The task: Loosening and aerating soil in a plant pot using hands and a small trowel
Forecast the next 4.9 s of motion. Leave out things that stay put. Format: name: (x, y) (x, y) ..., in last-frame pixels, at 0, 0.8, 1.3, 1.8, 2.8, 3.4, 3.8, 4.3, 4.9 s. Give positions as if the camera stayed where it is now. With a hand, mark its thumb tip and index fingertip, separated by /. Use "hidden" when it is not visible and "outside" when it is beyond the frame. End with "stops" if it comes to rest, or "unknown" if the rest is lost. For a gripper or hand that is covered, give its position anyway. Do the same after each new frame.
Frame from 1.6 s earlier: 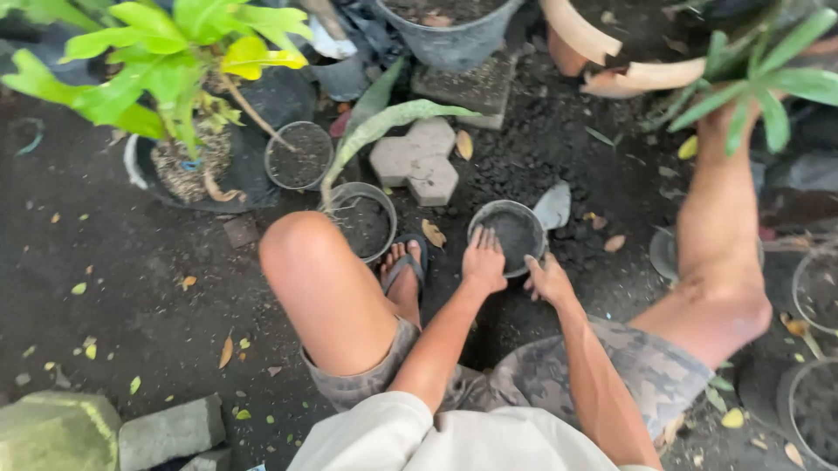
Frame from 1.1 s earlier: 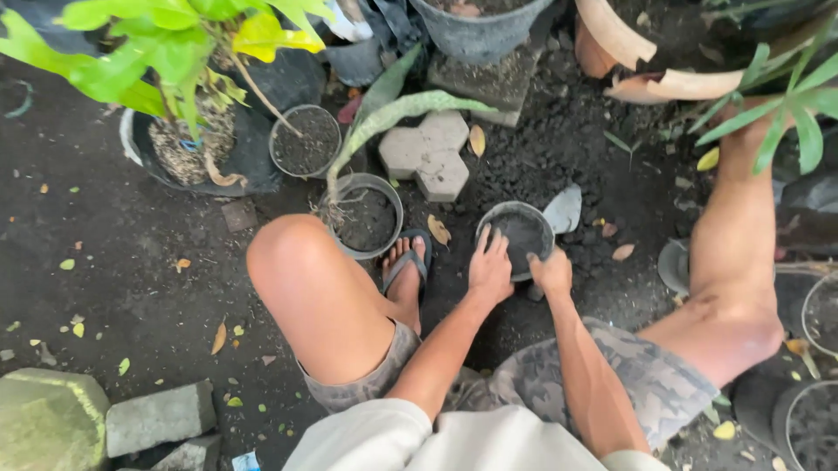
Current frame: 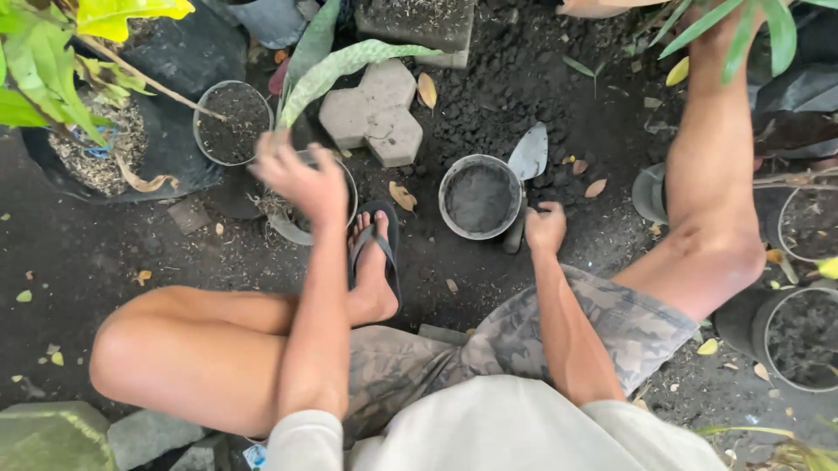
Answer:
snake plant with two long leaves: (322, 73) (328, 71) (400, 101) (352, 112) (369, 121) (370, 121) (366, 118) (359, 127) (366, 128)
small metal trowel: (526, 167) (565, 175) (610, 202) (597, 143) (526, 153) (529, 156) (535, 188) (578, 197) (589, 199)
left hand: (315, 145)/(289, 128) (319, 177)/(300, 161) (490, 188)/(480, 190) (453, 181)/(450, 198) (460, 175)/(420, 166) (460, 186)/(443, 180) (457, 182)/(441, 176) (471, 188)/(466, 190) (470, 182)/(470, 191)
right hand: (533, 210)/(542, 206) (538, 211)/(542, 209) (564, 223)/(563, 225) (578, 184)/(586, 180) (523, 184)/(528, 187) (534, 195)/(532, 191) (518, 231)/(530, 224) (554, 234)/(565, 237) (553, 240)/(554, 245)

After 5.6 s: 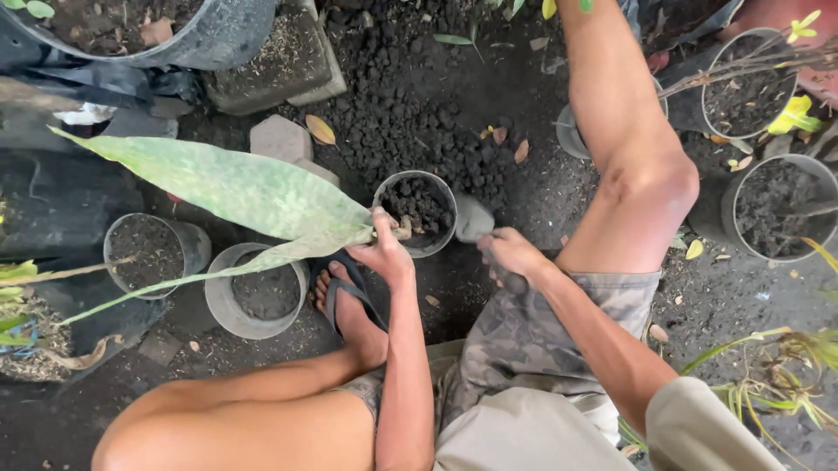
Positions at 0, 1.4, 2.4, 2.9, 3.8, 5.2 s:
snake plant with two long leaves: (249, 192) (237, 187) (232, 184) (218, 186) (236, 159) (241, 173)
small metal trowel: (475, 224) (462, 214) (491, 119) (446, 137) (443, 175) (483, 177)
left hand: (376, 207)/(369, 211) (372, 203)/(347, 201) (367, 203)/(359, 198) (350, 195)/(371, 220) (357, 198)/(358, 206) (358, 201)/(374, 218)
right hand: (482, 240)/(480, 248) (461, 233)/(461, 248) (488, 158)/(503, 144) (460, 176)/(471, 163) (447, 233)/(453, 218) (471, 212)/(482, 211)

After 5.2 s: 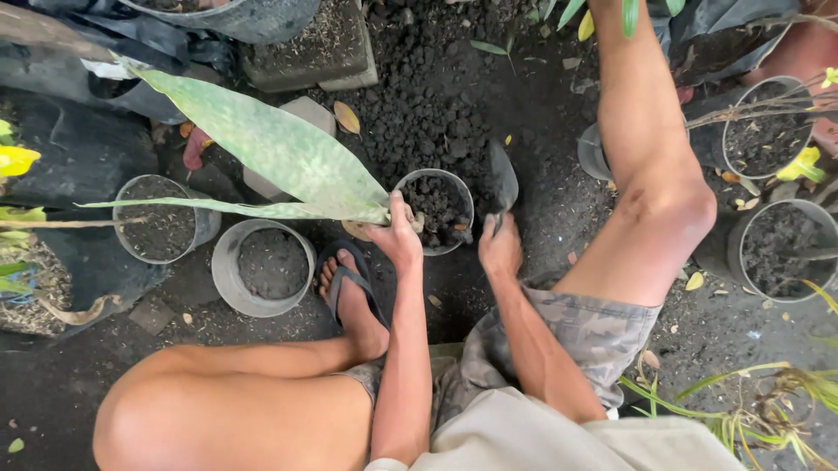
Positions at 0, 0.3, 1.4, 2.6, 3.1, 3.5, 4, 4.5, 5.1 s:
snake plant with two long leaves: (281, 150) (283, 139) (297, 144) (291, 149) (285, 129) (292, 127) (296, 139) (303, 128) (333, 119)
small metal trowel: (504, 186) (499, 131) (507, 140) (468, 140) (455, 157) (463, 134) (478, 154) (456, 199) (516, 175)
left hand: (392, 191)/(406, 210) (393, 181)/(408, 213) (399, 184)/(412, 215) (396, 188)/(366, 170) (394, 175)/(408, 204) (405, 188)/(408, 191) (413, 195)/(400, 178) (414, 199)/(407, 189) (444, 215)/(434, 203)
right hand: (489, 218)/(499, 218) (495, 164)/(509, 158) (499, 189)/(538, 172) (476, 159)/(486, 156) (464, 170)/(471, 180) (482, 174)/(491, 190) (475, 214)/(492, 203) (459, 248)/(475, 244) (476, 215)/(493, 223)

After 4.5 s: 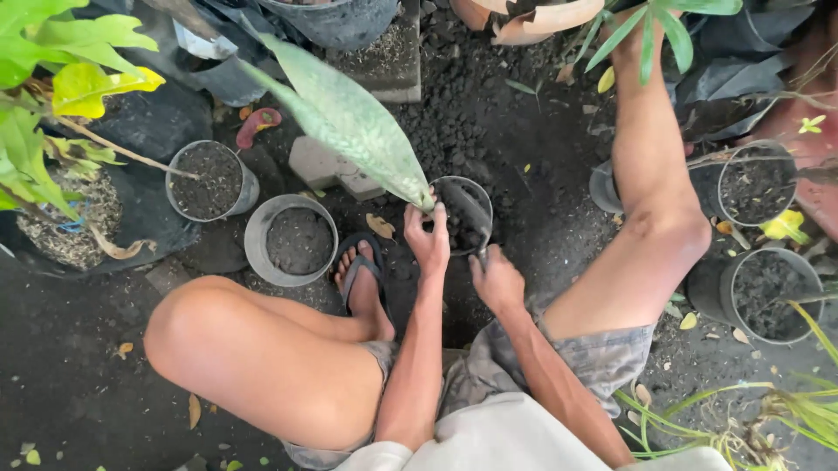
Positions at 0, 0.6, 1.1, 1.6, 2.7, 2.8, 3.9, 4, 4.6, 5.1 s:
snake plant with two long leaves: (356, 127) (381, 125) (355, 124) (407, 123) (384, 114) (375, 110) (350, 140) (351, 143) (357, 125) (380, 114)
small metal trowel: (474, 218) (530, 207) (513, 172) (516, 189) (498, 184) (497, 182) (515, 187) stops
left hand: (442, 205)/(437, 196) (465, 225)/(457, 214) (453, 231)/(443, 219) (454, 224)/(442, 211) (453, 222)/(437, 212) (462, 222)/(441, 210) (437, 223)/(441, 206) (437, 220)/(444, 203) (443, 229)/(442, 214) (459, 236)/(442, 212)
right hand: (473, 261)/(488, 260) (490, 236)/(504, 247) (463, 204)/(501, 208) (475, 216)/(493, 224) (458, 210)/(491, 217) (460, 208)/(492, 214) (461, 166)/(466, 154) (450, 163)/(459, 150) (473, 172)/(480, 163) (475, 228)/(482, 210)

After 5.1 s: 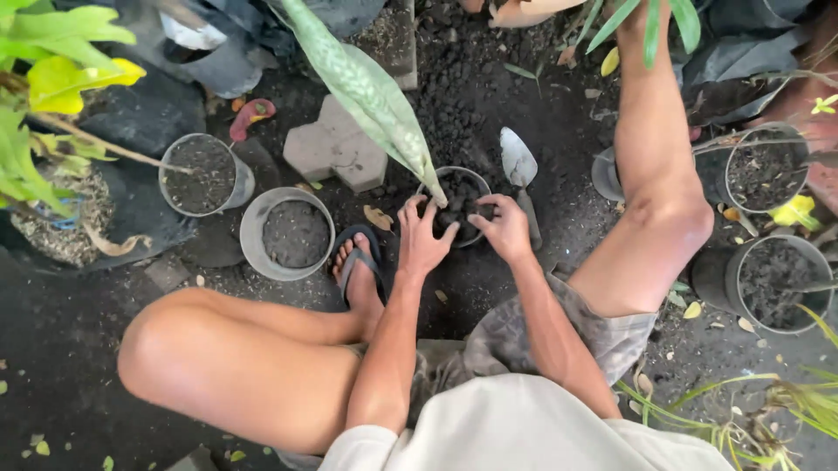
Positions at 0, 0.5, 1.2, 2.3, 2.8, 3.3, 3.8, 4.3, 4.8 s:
snake plant with two long leaves: (373, 102) (362, 105) (365, 109) (357, 132) (365, 110) (358, 120) (342, 102) (353, 108) (344, 108)
small gray plastic pot with soil: (454, 207) (454, 207) (456, 214) (452, 212) (448, 217) (451, 226) (444, 214) (448, 218) (447, 222)
left hand: (457, 228)/(440, 203) (452, 219)/(435, 201) (447, 221)/(421, 198) (431, 214)/(437, 213) (430, 213)/(398, 205) (428, 216)/(415, 210) (422, 203)/(408, 198) (422, 208)/(412, 205) (431, 197)/(412, 202)
right hand: (475, 219)/(482, 200) (461, 215)/(471, 205) (453, 199)/(484, 194) (447, 201)/(479, 189) (454, 211)/(475, 198) (444, 210)/(479, 191) (440, 203)/(474, 185) (453, 184)/(458, 186) (438, 189)/(448, 190)

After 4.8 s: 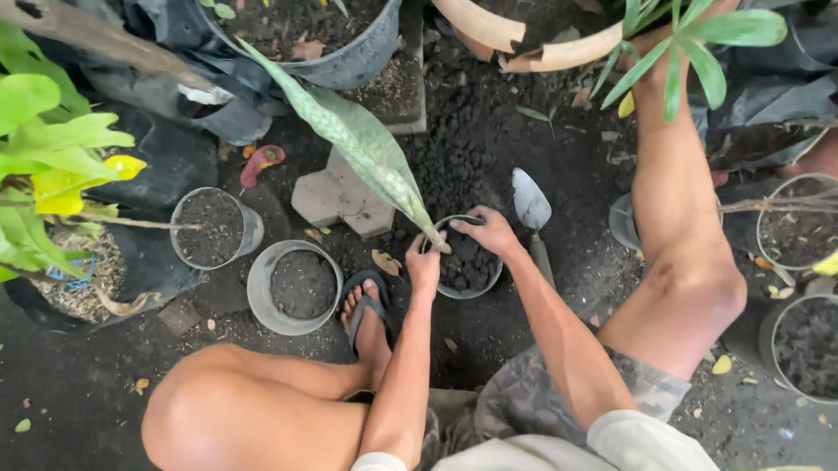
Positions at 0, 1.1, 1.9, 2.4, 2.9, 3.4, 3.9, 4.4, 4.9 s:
snake plant with two long leaves: (360, 141) (362, 150) (371, 136) (382, 144) (365, 146) (365, 146) (373, 145) (375, 145) (372, 153)
left hand: (446, 232)/(427, 234) (445, 230)/(426, 235) (425, 231)/(425, 216) (447, 231)/(445, 223) (440, 246)/(427, 235) (458, 257)/(426, 241) (458, 249)/(420, 228) (460, 254)/(434, 243) (473, 266)/(432, 249)
right hand: (454, 223)/(465, 222) (492, 212)/(494, 196) (487, 219)/(495, 208) (463, 234)/(478, 221) (469, 248)/(496, 232) (469, 276)/(498, 234) (479, 269)/(483, 244) (486, 270)/(493, 266) (468, 265)/(502, 234)

